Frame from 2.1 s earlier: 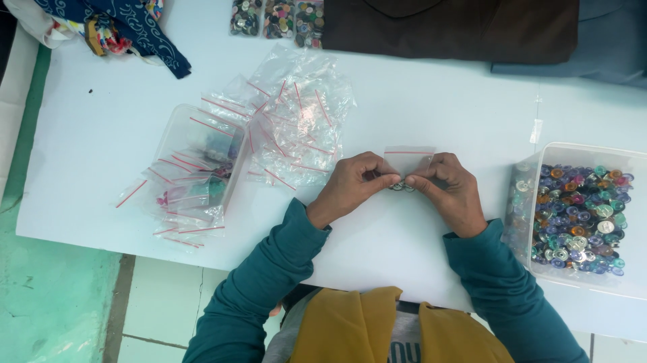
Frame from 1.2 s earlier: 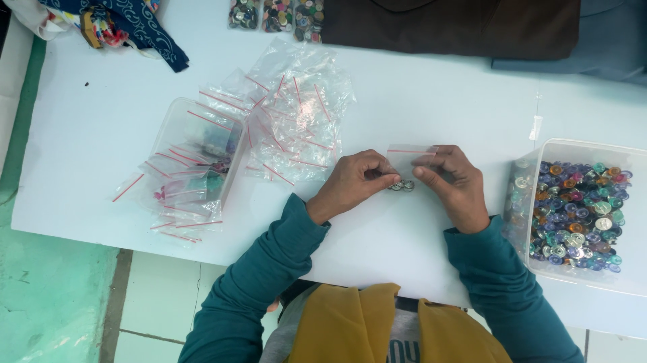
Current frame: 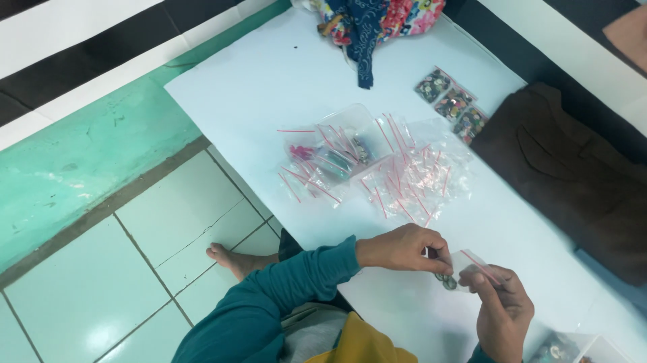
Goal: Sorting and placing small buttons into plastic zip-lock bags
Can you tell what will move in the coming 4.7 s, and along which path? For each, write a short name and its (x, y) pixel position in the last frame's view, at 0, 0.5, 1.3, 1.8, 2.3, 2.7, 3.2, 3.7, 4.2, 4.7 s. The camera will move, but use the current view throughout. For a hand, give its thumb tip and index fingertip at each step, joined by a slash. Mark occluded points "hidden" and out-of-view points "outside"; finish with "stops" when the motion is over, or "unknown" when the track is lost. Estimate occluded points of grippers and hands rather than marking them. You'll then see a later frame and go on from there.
zip-lock bag with silver buttons: (465, 272) (437, 228) (315, 112) (327, 133) (315, 146) (318, 151) (344, 160) stops
left hand: (450, 275)/(446, 271) (287, 136)/(293, 117) (290, 157)/(296, 157) (292, 158)/(294, 155) (293, 154)/(296, 153) (296, 155)/(300, 150) (326, 159)/(338, 136) outside outside outside
right hand: (478, 275)/(476, 275) (454, 233)/(451, 226) (324, 104)/(326, 102) (334, 125)/(336, 121) (317, 143)/(315, 140) (312, 148)/(308, 140) (399, 159)/(386, 135) outside outside outside

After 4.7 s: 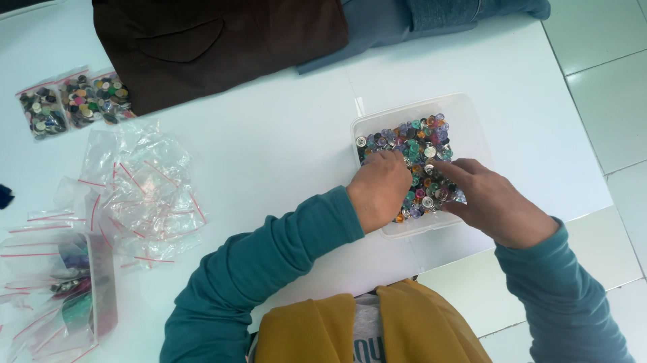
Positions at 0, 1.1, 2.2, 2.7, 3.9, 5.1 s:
left hand: (393, 180)/(386, 172) (406, 178)/(407, 121) (395, 156)/(401, 166) (394, 147)/(392, 155) (402, 153)/(408, 149) (253, 179)/(257, 167)
right hand: (448, 207)/(435, 167) (437, 144)/(421, 122) (446, 168)/(433, 163) (423, 156)/(416, 152) (424, 149)/(418, 139) (266, 175)/(257, 164)

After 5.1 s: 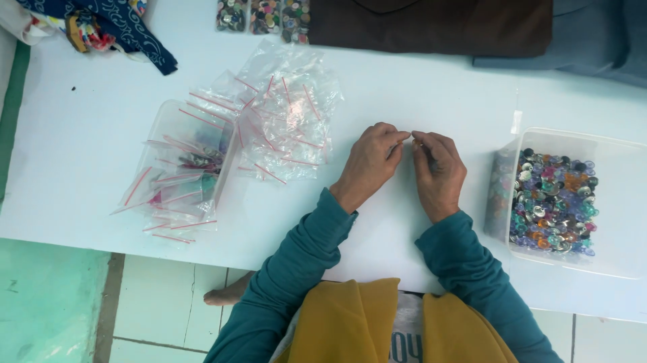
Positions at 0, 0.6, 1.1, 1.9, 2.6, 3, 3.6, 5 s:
left hand: (400, 145)/(408, 135) (397, 150)/(404, 139) (398, 150)/(404, 137) (398, 156)/(408, 137) (498, 188)/(510, 178) (533, 187)/(535, 192) (525, 188)/(523, 183) (388, 167)/(384, 161)
right hand: (418, 145)/(417, 132) (412, 151)/(415, 125) (410, 151)/(413, 125) (415, 160)/(420, 133) (488, 293)/(473, 280) (553, 223)/(557, 213) (545, 225)/(546, 212) (409, 166)/(413, 146)

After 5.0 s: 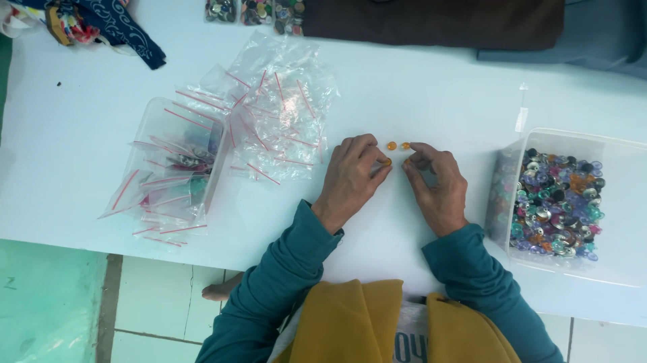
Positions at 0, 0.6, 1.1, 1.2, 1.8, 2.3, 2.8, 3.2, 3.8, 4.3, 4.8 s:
orange button: hidden hidden hidden hidden hidden hidden hidden hidden hidden (417, 194) (384, 180)
orange button: hidden hidden hidden hidden hidden hidden hidden hidden hidden (464, 209) (400, 179)
left hand: (388, 167)/(383, 161) (393, 165)/(386, 158) (393, 166)/(391, 154) (392, 166)/(390, 156) (400, 163)/(393, 150) (411, 163)/(413, 159) (554, 241)/(545, 237) (537, 224)/(534, 219) (561, 233)/(563, 219) (420, 201)/(413, 191) (386, 184)/(376, 176)
right hand: (409, 166)/(414, 146) (404, 166)/(410, 140) (408, 165)/(410, 140) (408, 165)/(409, 140) (417, 160)/(425, 136) (448, 201)/(440, 195) (557, 251)/(565, 240) (540, 243)/(540, 238) (556, 233)/(565, 220) (463, 213)/(476, 207) (401, 179)/(407, 175)

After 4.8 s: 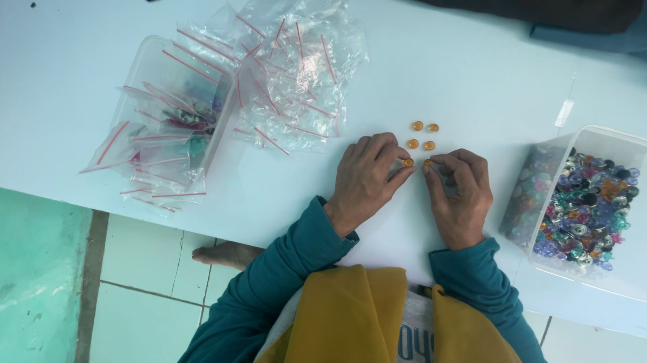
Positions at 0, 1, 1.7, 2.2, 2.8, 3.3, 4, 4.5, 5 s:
orange button: hidden hidden hidden hidden hidden (536, 223) (400, 180) (400, 179) (398, 175)
orange button: hidden hidden hidden hidden hidden (590, 214) (418, 184) (415, 182) (414, 180)
left hand: (412, 167)/(403, 157) (417, 163)/(411, 145) (481, 194)/(489, 189) (549, 223)/(550, 225) (547, 214)/(544, 218) (539, 235)/(538, 227) (397, 184)/(397, 179) (400, 183)/(399, 176) (399, 181)/(403, 171)
right hand: (430, 164)/(437, 160) (436, 165)/(438, 156) (480, 251)/(481, 248) (565, 246)/(564, 236) (555, 233)/(558, 222) (593, 222)/(603, 221) (422, 189)/(429, 181) (421, 188)/(426, 178) (427, 199)/(430, 188)

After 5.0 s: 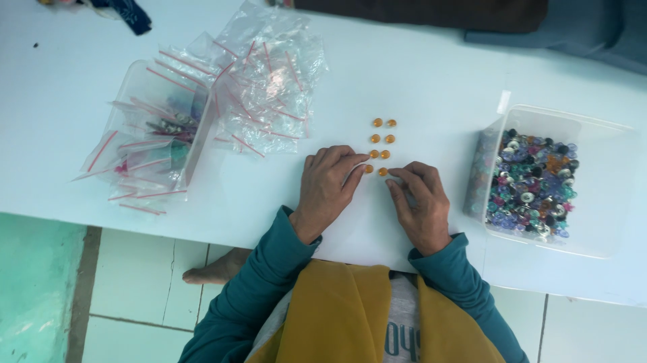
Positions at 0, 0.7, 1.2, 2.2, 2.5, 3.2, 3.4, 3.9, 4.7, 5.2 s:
orange button: hidden hidden hidden hidden hidden (374, 102) hidden hidden hidden (369, 115)
orange button: hidden hidden hidden hidden hidden (394, 106) (392, 105) (389, 109) (381, 114) (381, 114)
left hand: (364, 167)/(367, 158) (541, 211)/(538, 207) (541, 199)/(534, 200) (542, 196)/(537, 197) (554, 181)/(553, 180) (370, 106)/(370, 102) (375, 107)/(374, 103) (377, 108)/(374, 108) (328, 128)/(324, 122) (274, 150)/(272, 146)
right hand: (391, 181)/(392, 171) (579, 202)/(583, 197) (559, 212)/(558, 200) (553, 200)/(557, 191) (558, 185)/(568, 178) (395, 112)/(400, 102) (394, 111)/(399, 102) (393, 113)/(397, 103) (367, 107)/(366, 94) (286, 106)/(281, 84)

